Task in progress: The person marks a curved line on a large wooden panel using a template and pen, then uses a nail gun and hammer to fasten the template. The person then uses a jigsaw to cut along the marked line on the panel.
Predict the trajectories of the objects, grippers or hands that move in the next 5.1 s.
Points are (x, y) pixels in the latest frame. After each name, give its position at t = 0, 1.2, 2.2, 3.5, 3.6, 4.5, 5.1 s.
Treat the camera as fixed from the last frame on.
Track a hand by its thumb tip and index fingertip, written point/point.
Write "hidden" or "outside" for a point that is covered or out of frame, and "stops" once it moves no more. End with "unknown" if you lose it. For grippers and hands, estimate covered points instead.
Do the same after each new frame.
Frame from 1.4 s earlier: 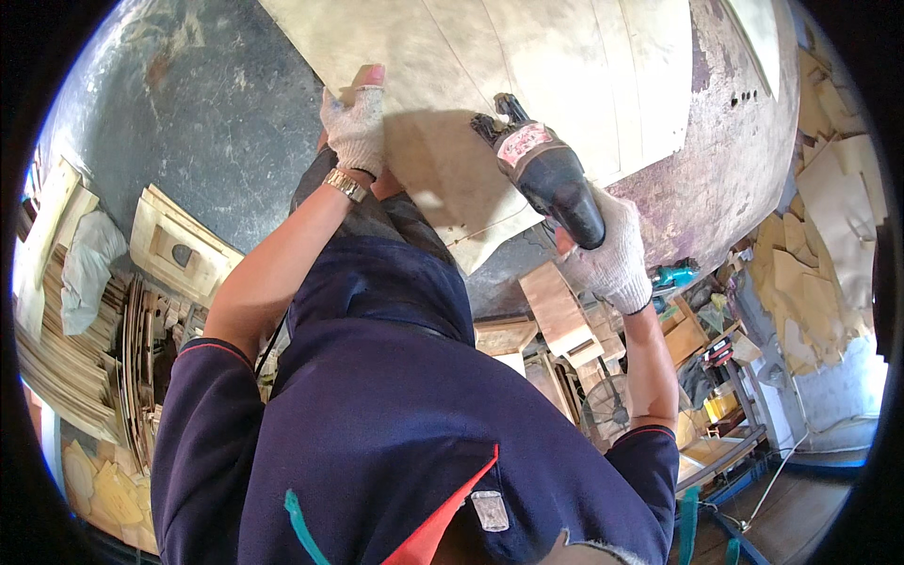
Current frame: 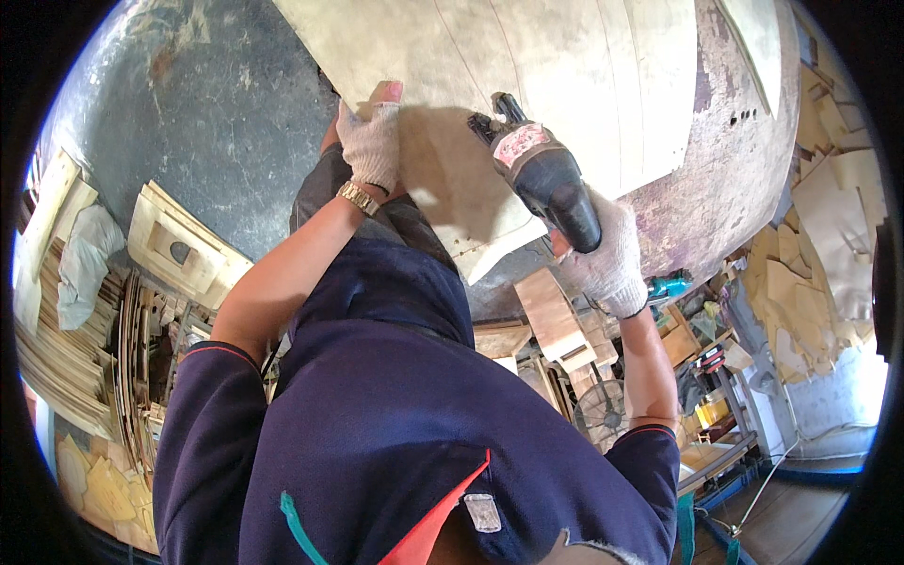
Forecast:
black jigsaw with worn pink label: (538, 167) (531, 155) (522, 141) (513, 115) (512, 113) (503, 100) (502, 94)
left hand: (398, 83)/(378, 84) outside/(326, 4) outside/(324, 16) outside/(330, 12) outside/(328, 14) outside outside
right hand: (559, 237)/(565, 219) (557, 224)/(555, 209) (546, 216)/(545, 187) (535, 191)/(537, 169) (534, 188)/(537, 166) (526, 174)/(530, 152) (522, 164)/(530, 141)

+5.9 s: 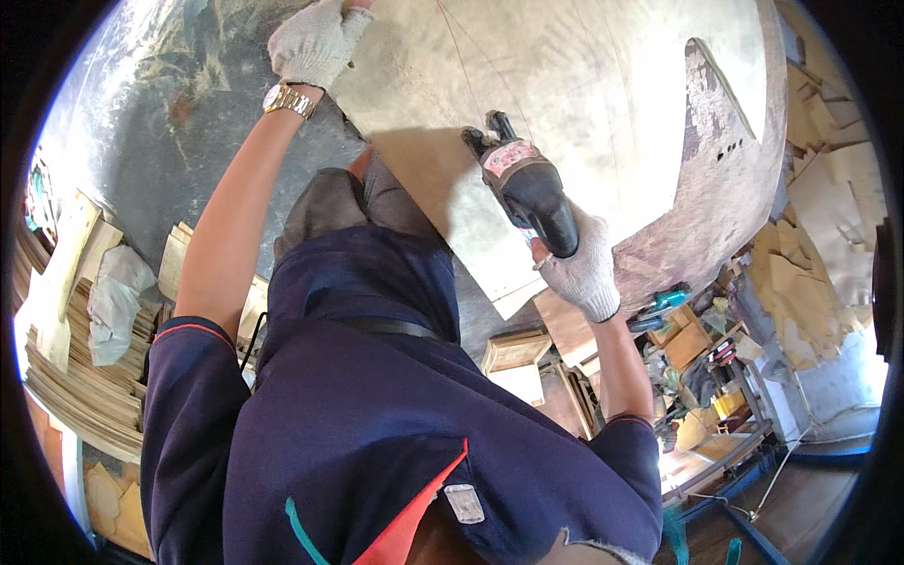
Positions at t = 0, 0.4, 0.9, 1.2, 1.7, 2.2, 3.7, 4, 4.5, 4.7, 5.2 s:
black jigsaw with worn pink label: (524, 181) (523, 177) (519, 170) (516, 167) (515, 161) (513, 155) (520, 177) (521, 175) (519, 174) (517, 172) (514, 167)
left hand: (358, 1)/(337, 12) (365, 1)/(342, 11) (363, 4)/(342, 12) (365, 1)/(343, 12) (367, 2)/(347, 3) (368, 2)/(346, 4) (376, 77)/(344, 69) (388, 72)/(364, 80) (384, 82)/(362, 73) (383, 83)/(361, 72) (400, 93)/(370, 78)
right hand: (539, 240)/(542, 216) (540, 237)/(542, 214) (533, 228)/(536, 207) (531, 229)/(533, 209) (527, 225)/(531, 206) (523, 219)/(528, 199) (538, 235)/(540, 214) (543, 235)/(541, 215) (543, 239)/(541, 219) (538, 235)/(541, 215) (535, 229)/(536, 211)

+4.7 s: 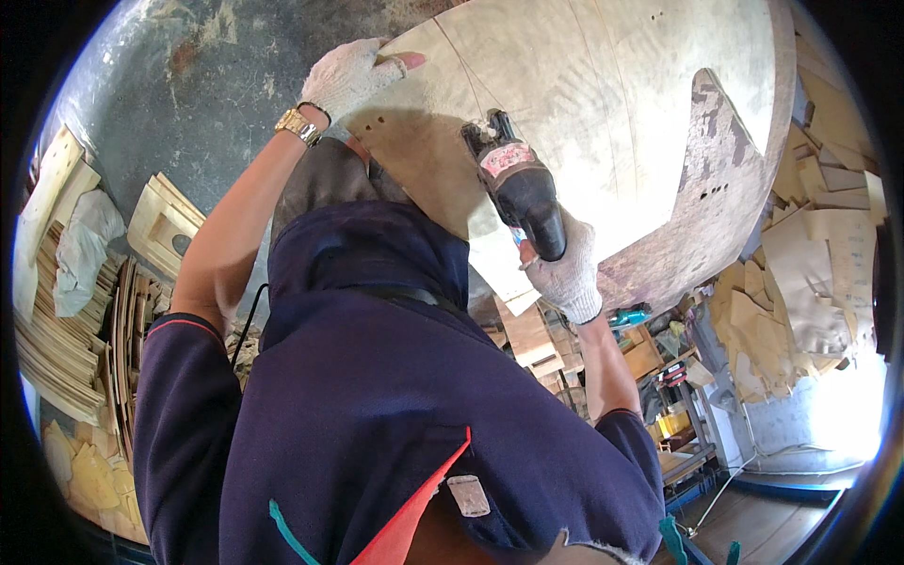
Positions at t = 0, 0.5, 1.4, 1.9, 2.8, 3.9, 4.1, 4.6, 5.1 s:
black jigsaw with worn pink label: (517, 181) (516, 175) (515, 163) (509, 155) (506, 145) (504, 135) (502, 133) (503, 119) (502, 111)
left hand: (404, 68)/(382, 51) (419, 82)/(390, 59) (407, 83)/(385, 72) (420, 91)/(385, 71) (418, 92)/(405, 40) (416, 105)/(389, 86) (410, 102)/(388, 81) (408, 94)/(393, 74) (420, 97)/(388, 74)
right hand: (526, 242)/(532, 224) (525, 237)/(528, 220) (524, 225)/(526, 208) (519, 220)/(521, 199) (510, 208)/(517, 193) (519, 209)/(521, 189) (519, 206)/(522, 186) (519, 191)/(522, 172) (521, 185)/(521, 166)

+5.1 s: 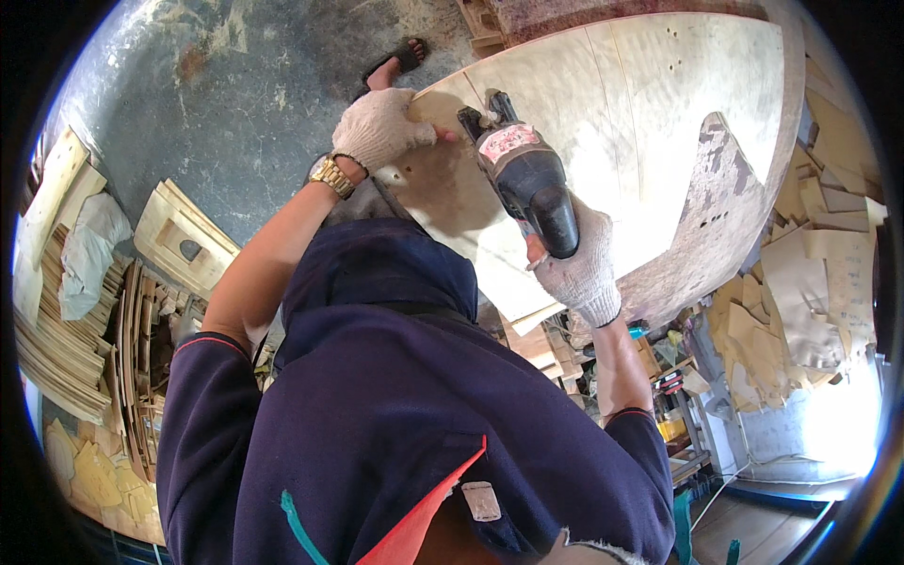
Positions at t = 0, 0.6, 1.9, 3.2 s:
black jigsaw with worn pink label: (524, 167) (522, 160) (518, 143) (512, 125)
right hand: (538, 239)/(539, 219) (533, 234)/(536, 211) (539, 224)/(542, 199) (531, 206)/(538, 176)

